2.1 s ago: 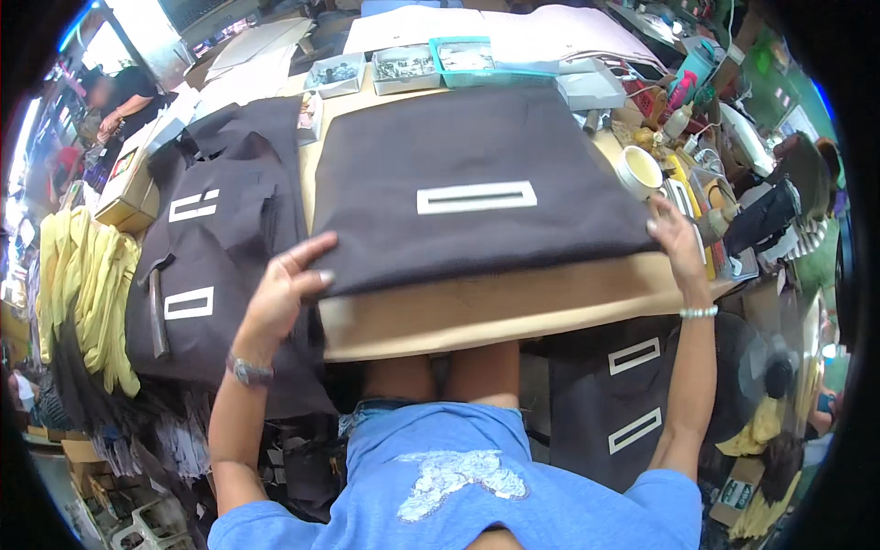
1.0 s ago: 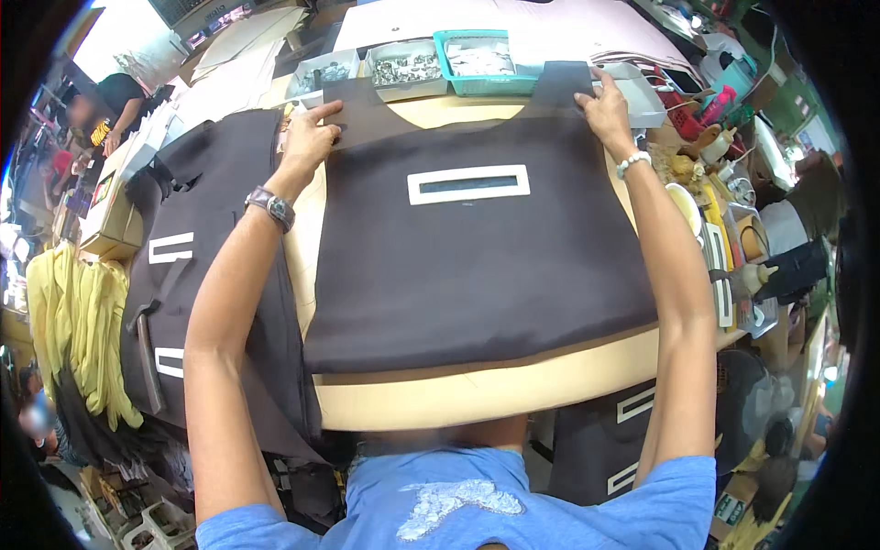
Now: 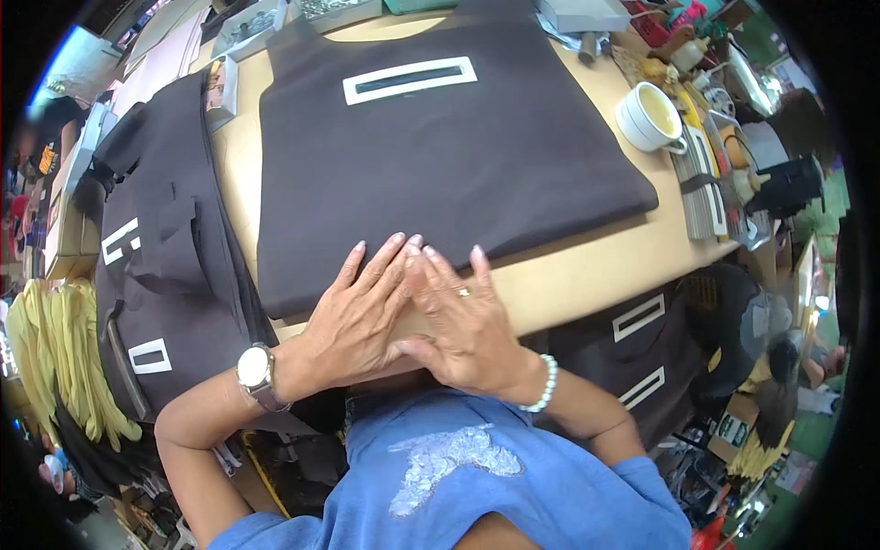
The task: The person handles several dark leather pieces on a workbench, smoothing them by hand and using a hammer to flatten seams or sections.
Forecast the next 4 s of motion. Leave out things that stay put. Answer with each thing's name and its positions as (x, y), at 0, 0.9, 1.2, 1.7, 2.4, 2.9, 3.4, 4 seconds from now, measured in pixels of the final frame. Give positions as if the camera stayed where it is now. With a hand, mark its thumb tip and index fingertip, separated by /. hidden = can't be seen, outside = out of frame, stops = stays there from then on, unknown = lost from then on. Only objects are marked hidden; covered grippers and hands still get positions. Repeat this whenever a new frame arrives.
dark leather panel with white slot frame: (433, 165) (447, 186) (455, 211) (438, 186) (524, 286) (593, 338) (626, 365) (625, 364)
left hand: (417, 337)/(415, 257) (343, 372)/(312, 305) (297, 327)/(299, 295) (289, 326)/(294, 308) (368, 435)/(388, 426) (527, 431)/(547, 434) (580, 455)/(587, 445) (564, 406)/(567, 379)
right hand: (403, 341)/(407, 254) (630, 223)/(677, 202) (617, 207)/(661, 181) (621, 207)/(660, 184) (632, 290)/(657, 299) (666, 351)/(677, 363) (673, 386)/(685, 404) (669, 278)/(695, 282)

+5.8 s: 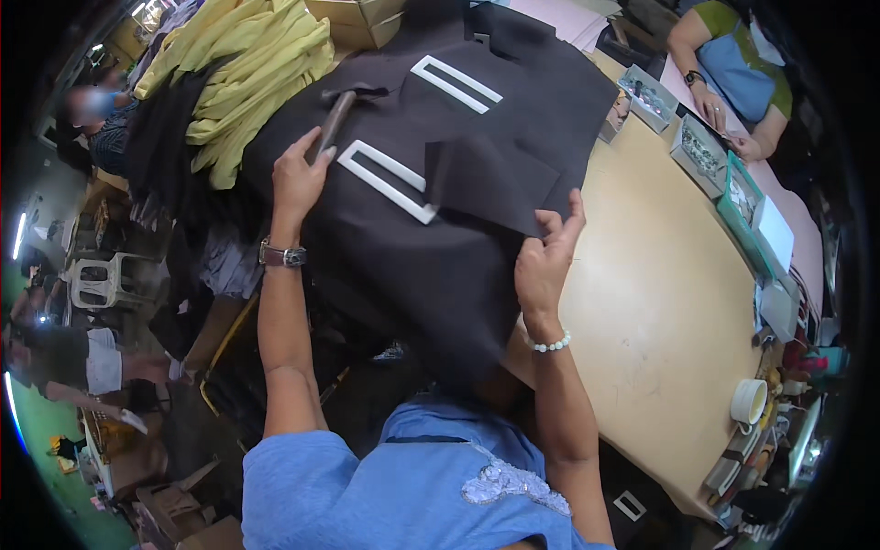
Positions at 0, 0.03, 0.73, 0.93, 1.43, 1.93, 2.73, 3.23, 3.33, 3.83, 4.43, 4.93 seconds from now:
dark leather panel with white slot frame: (419, 247) (427, 248) (526, 287) (550, 298) (591, 342) (621, 363) (638, 418) (645, 411) (645, 409) (637, 401) stops
hammer: (337, 118) (334, 116) (330, 129) (345, 122) (343, 141) stops
left hand: (331, 148)/(314, 130) (328, 145)/(312, 128) (328, 161)/(318, 138) (344, 150)/(328, 117) unknown
right hand: (533, 233)/(574, 190) (538, 235)/(574, 197) (702, 336)/(721, 326) (720, 355)/(731, 354) (642, 431)/(673, 442) (638, 434)/(678, 437) (727, 431)/(752, 431) (749, 412)/(758, 412) (747, 429)/(755, 418) (674, 429)/(685, 393) (663, 421)/(683, 397) (668, 418)/(687, 382)

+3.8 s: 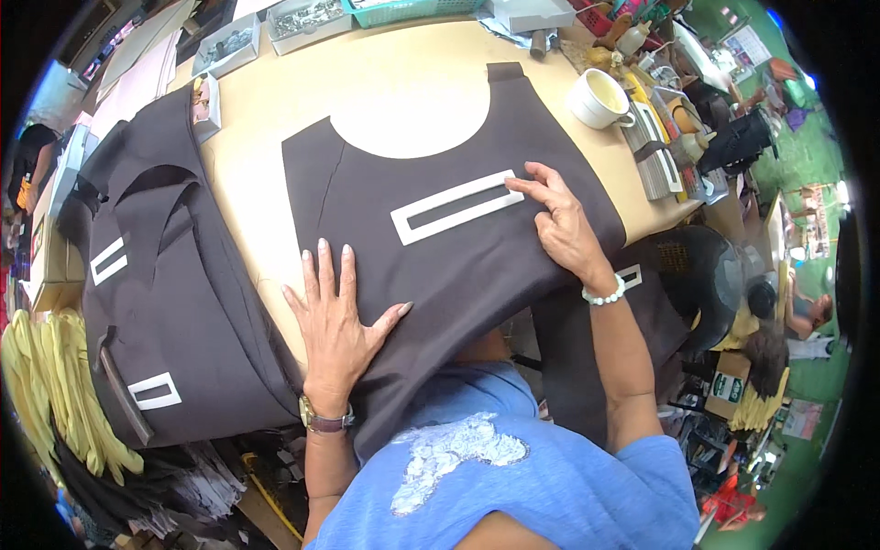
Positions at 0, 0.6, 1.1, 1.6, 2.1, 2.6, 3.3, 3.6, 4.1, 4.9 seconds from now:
dark leather panel with white slot frame: (461, 261) (461, 261) (461, 261) (461, 261) (461, 261) (461, 261) (447, 251) (373, 182) outside (424, 236)
left hand: (400, 308)/(344, 249) (402, 316)/(347, 259) (403, 316)/(347, 258) (403, 316)/(348, 258) (406, 313)/(349, 256) (368, 333)/(318, 295) (259, 282)/(262, 274) (180, 72)/(184, 63) unknown
right hand: (547, 214)/(513, 181) (532, 218)/(522, 180) (535, 209)/(509, 167) (475, 233)/(453, 192) (431, 240)/(396, 205) (461, 238)/(410, 243) (591, 173)/(597, 139) (487, 4)/outside unknown

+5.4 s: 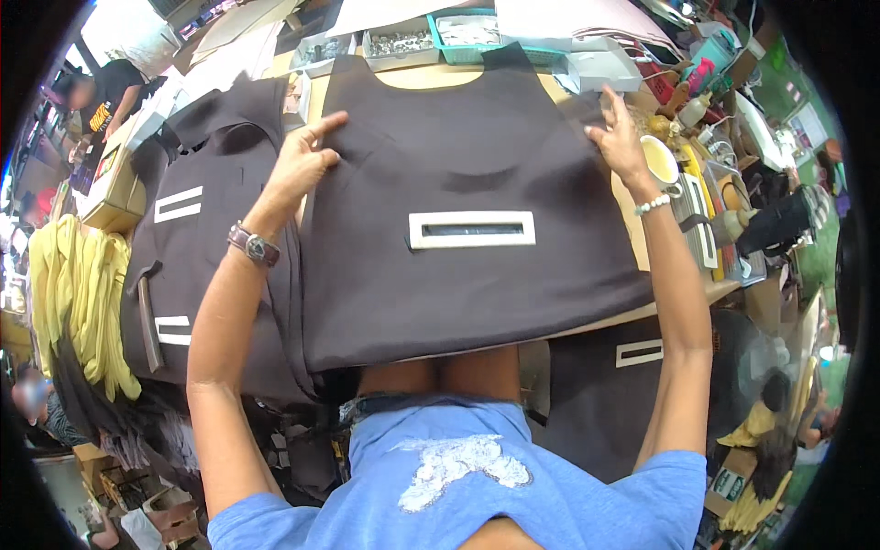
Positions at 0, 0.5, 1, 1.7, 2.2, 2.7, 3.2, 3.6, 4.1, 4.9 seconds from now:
dark leather panel with white slot frame: (467, 227) (450, 199) (445, 189) (481, 179) (497, 191) (486, 196) (468, 198) (489, 236) (508, 265) (650, 400)
left hand: (335, 163)/(350, 121) (323, 105)/(323, 77) (329, 87)/(327, 59) (439, 351)/(438, 291) (436, 334)/(431, 287) (434, 332)/(426, 289) (319, 318)/(318, 293) (351, 383)/(351, 374) (362, 238)/(327, 225) (539, 369)/(567, 344)
right hand: (586, 129)/(604, 87) (540, 58)/(564, 33) (528, 40)/(551, 13) (423, 340)/(433, 281) (484, 305)/(515, 254) (616, 250)/(654, 220) (617, 241)/(654, 217) (661, 260)/(698, 265) (636, 288)/(690, 295) (670, 441)/(686, 453)

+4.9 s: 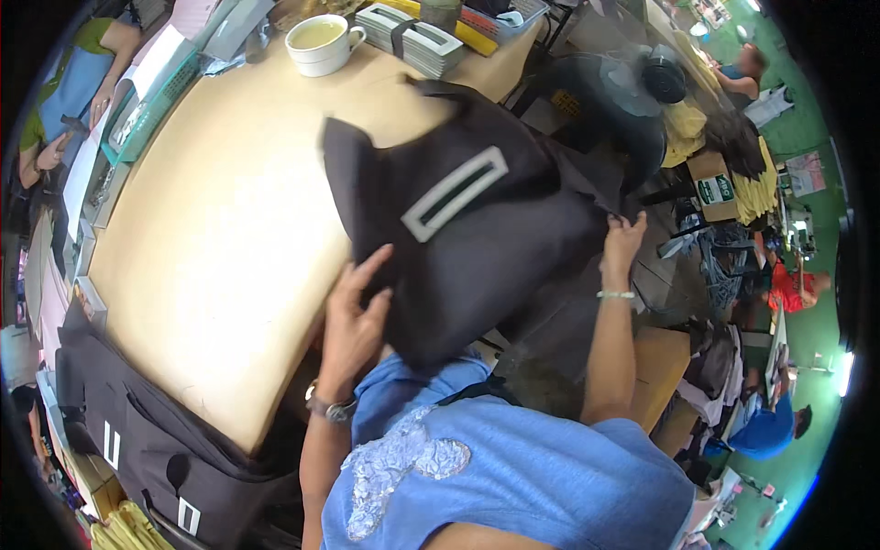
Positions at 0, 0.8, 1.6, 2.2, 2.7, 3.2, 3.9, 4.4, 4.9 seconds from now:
dark leather panel with white slot frame: (474, 234) (556, 262) (424, 336) stops
dark leather panel with white slot frame: (220, 509) (220, 509) (220, 509) (220, 509) (220, 509) (197, 499) (198, 494) (204, 485) (234, 392)
left hand: (384, 297)/(385, 252) (489, 296)/(488, 272) (462, 327)/(462, 296) (186, 506)/(173, 510) (194, 528)/(189, 540) (193, 529)/(188, 539) (195, 530)/(188, 538) (197, 542)/(195, 548) (192, 530)/(186, 536)
right hand: (610, 214)/(640, 209) (625, 278)/(645, 275) (579, 207)/(615, 189) (156, 401)/(113, 387) (147, 409)/(108, 383) (132, 411)/(94, 409) (126, 425)/(97, 378) (135, 405)/(111, 342) (176, 212)/(175, 147)

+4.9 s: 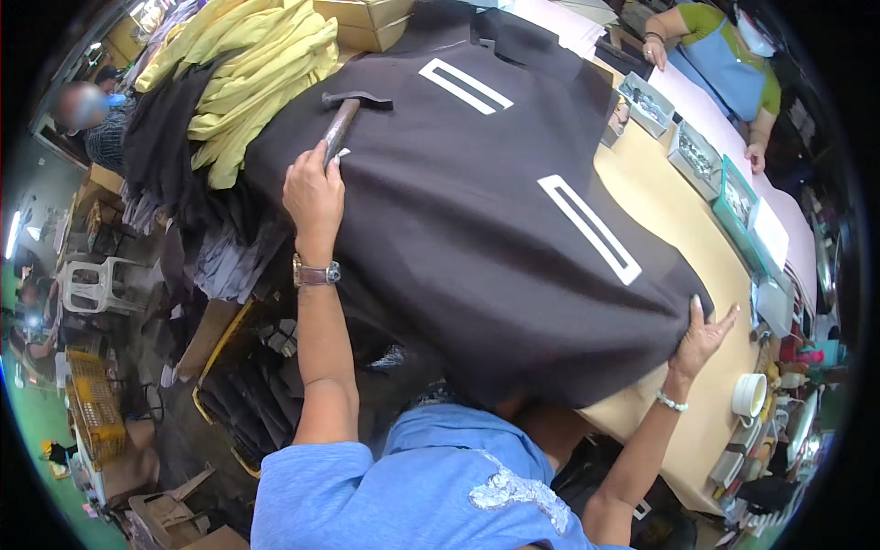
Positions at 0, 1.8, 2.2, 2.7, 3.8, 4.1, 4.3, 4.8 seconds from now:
dark leather panel with white slot frame: (502, 275) hidden (603, 399) stops
hammer: (338, 128) (373, 143) stops
right hand: (700, 300)/(734, 300) (741, 396)/(754, 401) (738, 429)/(743, 416) (674, 425)/(685, 396) (667, 419)/(687, 387) (660, 411)/(679, 380) (648, 400)/(666, 367) (637, 381)/(649, 343)

